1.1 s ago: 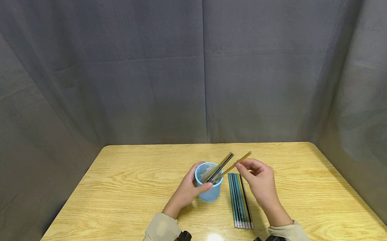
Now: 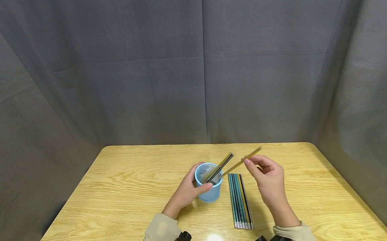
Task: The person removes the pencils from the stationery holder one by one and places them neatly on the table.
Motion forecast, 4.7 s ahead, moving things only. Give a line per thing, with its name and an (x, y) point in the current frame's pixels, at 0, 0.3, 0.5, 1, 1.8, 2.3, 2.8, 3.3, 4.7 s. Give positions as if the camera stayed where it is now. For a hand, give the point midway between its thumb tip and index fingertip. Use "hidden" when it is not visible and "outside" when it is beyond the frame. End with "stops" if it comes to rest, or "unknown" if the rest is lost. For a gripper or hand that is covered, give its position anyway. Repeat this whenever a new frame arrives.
yellow pencil: (241, 162) (243, 161) (244, 162) (250, 164) (254, 166) (253, 171) (254, 174) (253, 177) (251, 182)
right hand: (244, 158) (247, 157) (249, 157) (250, 155) (252, 155) (252, 156) (251, 158) (250, 160) (247, 164)

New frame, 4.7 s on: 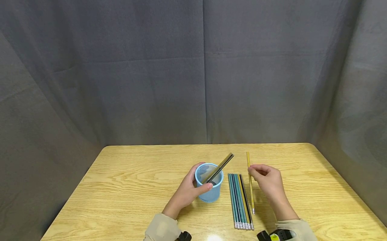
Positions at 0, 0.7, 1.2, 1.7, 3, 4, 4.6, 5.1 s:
yellow pencil: (251, 183) (250, 186) (250, 188) (249, 191) (249, 197) (249, 201) stops
right hand: (247, 165) (246, 168) (246, 171) (245, 173) (244, 181) (244, 184) (243, 180) (242, 175)

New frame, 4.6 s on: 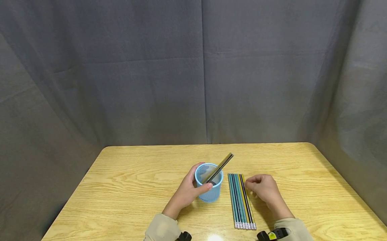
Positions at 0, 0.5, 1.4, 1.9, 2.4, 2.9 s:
right hand: (243, 180) (242, 174) (239, 165) (232, 167) (228, 166) unknown

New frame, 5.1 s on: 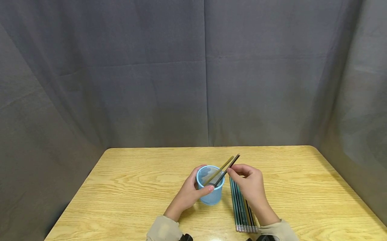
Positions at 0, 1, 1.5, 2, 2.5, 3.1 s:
black pencil: (226, 171) (238, 165) (244, 163) (253, 163) (254, 172) hidden
right hand: (227, 166) (239, 161) (245, 160) (252, 158) (252, 162) unknown

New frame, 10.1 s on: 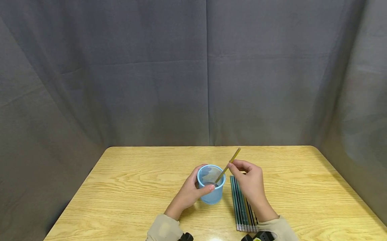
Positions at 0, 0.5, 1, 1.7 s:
yellow pencil: (227, 167) (233, 164) (241, 161) (252, 162)
right hand: (228, 161) (233, 159) (241, 156) (251, 155)

